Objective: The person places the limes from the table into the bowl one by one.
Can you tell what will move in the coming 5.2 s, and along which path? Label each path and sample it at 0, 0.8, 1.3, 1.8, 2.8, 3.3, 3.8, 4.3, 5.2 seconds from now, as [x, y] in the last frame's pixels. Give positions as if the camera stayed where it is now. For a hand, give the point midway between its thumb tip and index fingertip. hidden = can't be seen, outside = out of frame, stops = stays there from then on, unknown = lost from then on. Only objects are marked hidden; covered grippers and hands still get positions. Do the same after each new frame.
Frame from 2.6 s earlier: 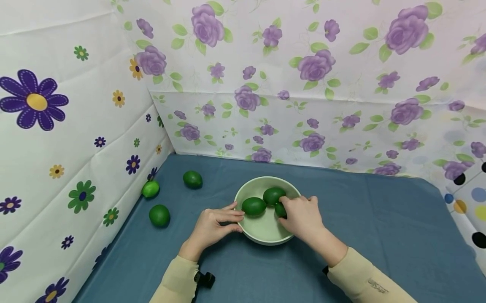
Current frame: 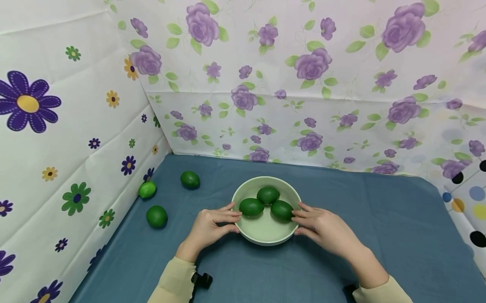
left hand: [237, 223] [238, 223] [238, 223] [231, 217] [166, 210] [162, 214] stops

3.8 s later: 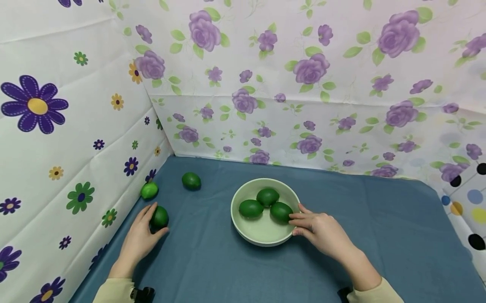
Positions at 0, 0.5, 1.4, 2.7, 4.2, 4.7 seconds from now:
dark green lime: [159, 217] [159, 217] [159, 218] [166, 217] [197, 212] [211, 212]
left hand: [162, 214] [162, 213] [162, 213] [169, 212] [201, 209] [214, 210]

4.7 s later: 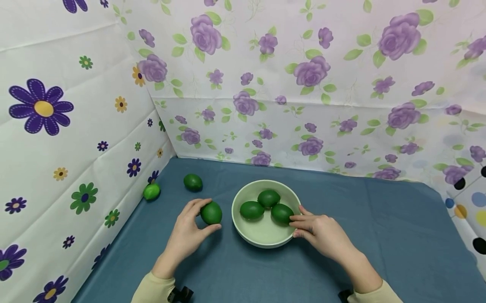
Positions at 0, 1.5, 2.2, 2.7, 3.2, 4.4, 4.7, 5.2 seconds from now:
dark green lime: [211, 213] [231, 217] [236, 218] [249, 220] [257, 225] [268, 231] stops
left hand: [215, 211] [234, 216] [240, 217] [252, 219] [262, 223] [265, 226] [265, 225] [261, 218]

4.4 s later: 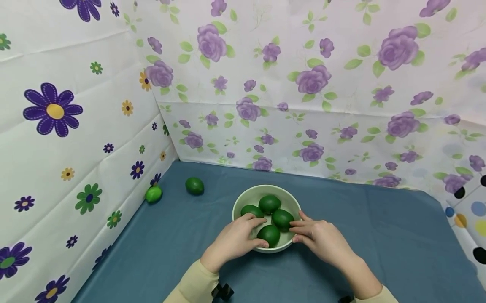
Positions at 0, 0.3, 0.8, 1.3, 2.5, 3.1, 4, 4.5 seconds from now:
left hand: [265, 231] [265, 230] [262, 222] [257, 217] [247, 213] [246, 212] [242, 212] [240, 212]

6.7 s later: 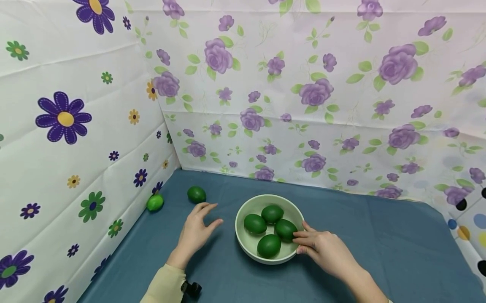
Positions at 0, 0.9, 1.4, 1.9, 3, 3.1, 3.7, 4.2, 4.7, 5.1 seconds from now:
dark green lime: [197, 195] [197, 194] [198, 195] [198, 195] [201, 196] [203, 196] [214, 196] [223, 198] [227, 200] [230, 201]
left hand: [218, 211] [200, 190] [200, 190] [200, 190] [203, 190] [206, 190] [216, 191] [225, 194] [230, 197] [232, 197]

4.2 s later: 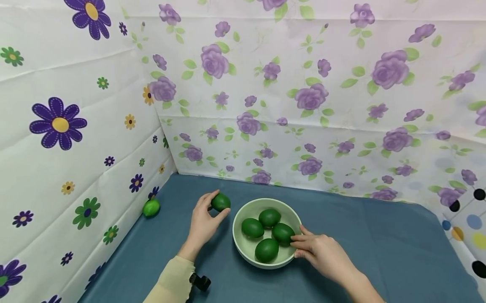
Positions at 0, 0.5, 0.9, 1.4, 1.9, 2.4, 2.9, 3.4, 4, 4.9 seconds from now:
dark green lime: [220, 202] [224, 204] [227, 205] [231, 207] [235, 208] [238, 208] [244, 211] [254, 222] [266, 229] [268, 228]
left hand: [223, 198] [227, 201] [229, 201] [234, 203] [237, 204] [241, 205] [247, 208] [258, 218] [270, 226] [271, 226]

